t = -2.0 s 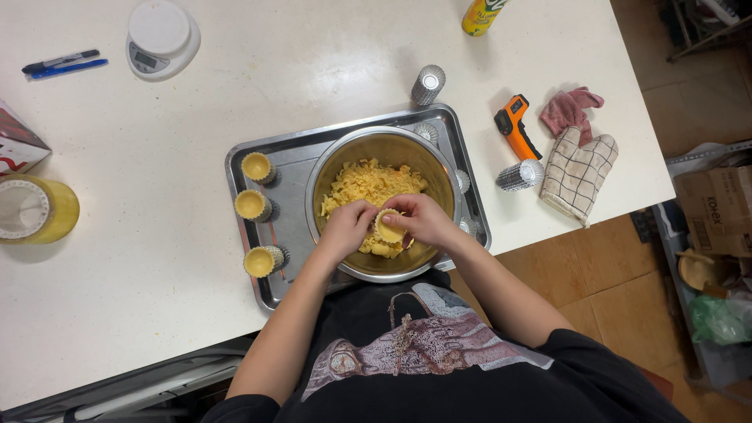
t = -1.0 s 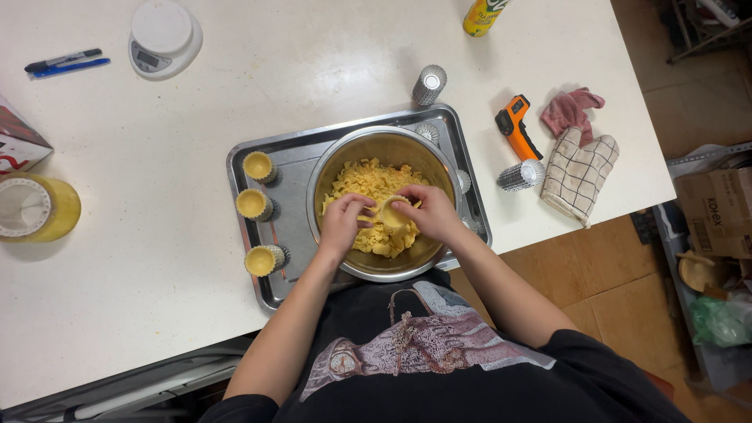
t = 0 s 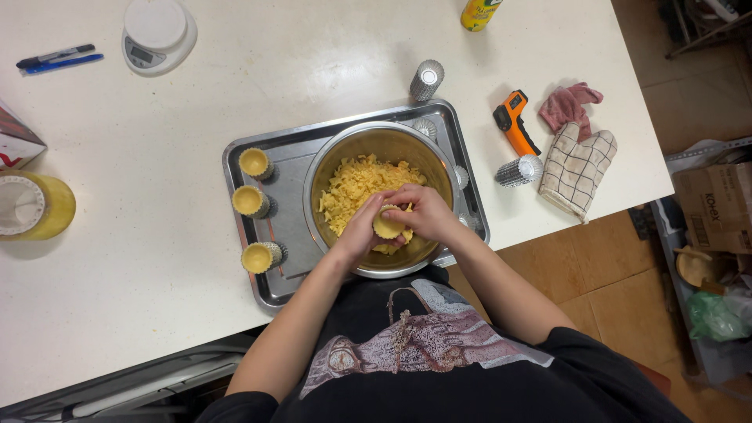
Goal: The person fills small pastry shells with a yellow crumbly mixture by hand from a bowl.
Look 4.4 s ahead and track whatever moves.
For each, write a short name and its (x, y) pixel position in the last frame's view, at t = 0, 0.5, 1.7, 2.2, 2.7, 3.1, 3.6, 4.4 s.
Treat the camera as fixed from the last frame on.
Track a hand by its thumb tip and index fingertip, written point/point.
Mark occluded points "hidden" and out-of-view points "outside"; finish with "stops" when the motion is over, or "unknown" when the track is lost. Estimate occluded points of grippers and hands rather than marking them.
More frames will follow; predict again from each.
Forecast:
left hand: (377, 196)/(402, 198) (352, 194)/(359, 188) (380, 201)/(377, 205) (388, 203)/(382, 199) (372, 200)/(368, 195) (370, 199)/(368, 215) (368, 207)/(369, 206) (381, 204)/(375, 218)
right hand: (388, 217)/(385, 207) (394, 206)/(395, 201) (393, 199)/(397, 201) (391, 206)/(386, 203) (392, 207)/(384, 202) (389, 208)/(384, 207) (389, 207)/(380, 204) (387, 218)/(385, 209)

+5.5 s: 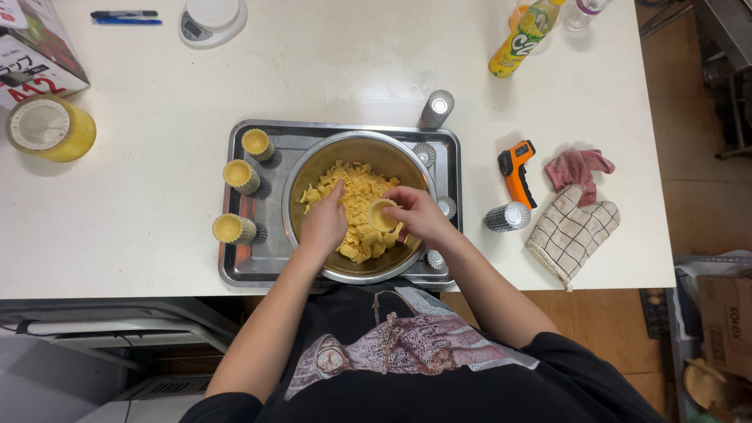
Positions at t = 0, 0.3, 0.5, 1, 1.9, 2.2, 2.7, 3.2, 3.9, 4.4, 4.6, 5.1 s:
dough-lined fluted tart mold: (383, 215) (383, 213) (385, 211) (379, 223) (374, 218) (374, 219) (373, 219) (371, 220) (370, 222) stops
left hand: (344, 202)/(344, 185) (363, 197)/(372, 216) (375, 210)/(367, 224) (347, 191)/(382, 201) (358, 197)/(380, 202) (358, 196)/(382, 202) (357, 198)/(379, 203) (356, 197)/(378, 205) (356, 199)/(376, 201) (353, 197)/(375, 200) (352, 198)/(373, 200) (360, 199)/(381, 201)
right hand: (385, 212)/(382, 205) (389, 207)/(380, 201) (390, 204)/(380, 198) (381, 212)/(374, 206) (373, 215)/(383, 208) (377, 211)/(383, 208) (380, 211)/(383, 206) (387, 205)/(387, 204) (372, 209)/(376, 206) (376, 206)/(372, 207) (369, 216)/(373, 209) (364, 214)/(368, 210)

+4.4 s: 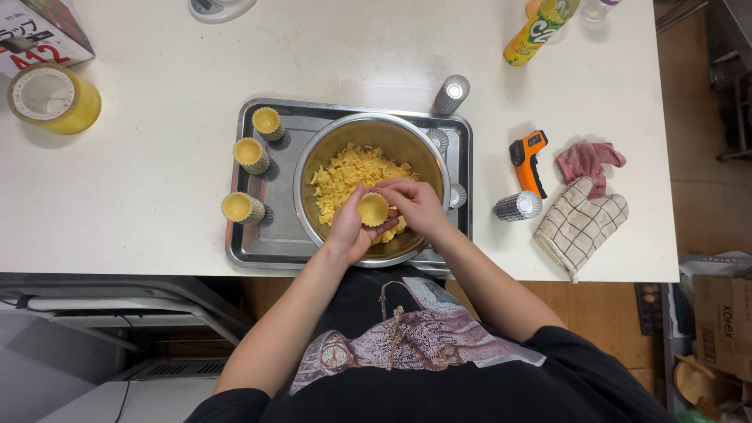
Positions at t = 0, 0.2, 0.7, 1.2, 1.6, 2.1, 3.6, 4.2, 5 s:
dough-lined fluted tart mold: (374, 209) (375, 209) (374, 215) (371, 204) (367, 196) (370, 203) (371, 200) (370, 210) (370, 202)
left hand: (360, 185)/(382, 189) (359, 186)/(380, 190) (367, 187)/(388, 191) (369, 176)/(380, 172) (363, 171)/(373, 159) (373, 181)/(386, 168) (373, 176)/(384, 168) (370, 182)/(380, 169) (369, 176)/(372, 162)
right hand: (383, 195)/(378, 197) (375, 205)/(379, 198) (371, 203)/(374, 199) (369, 195)/(370, 190) (370, 184)/(374, 180) (366, 191)/(367, 187) (368, 193)/(368, 186) (362, 197)/(361, 186) (369, 200)/(368, 197)

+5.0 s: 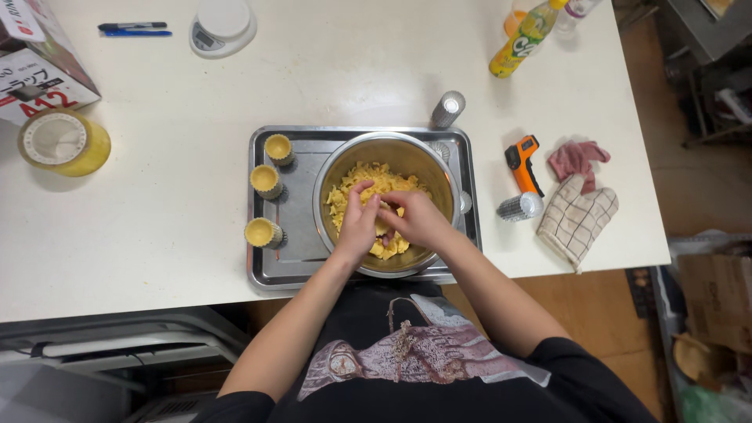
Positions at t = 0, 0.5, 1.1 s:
dough-lined fluted tart mold: (382, 220) (385, 228) (406, 243)
left hand: (378, 195)/(379, 180) (372, 201)/(390, 195) (375, 215)/(398, 206)
right hand: (381, 218)/(379, 215) (392, 219)/(381, 218) (404, 243)/(392, 220)

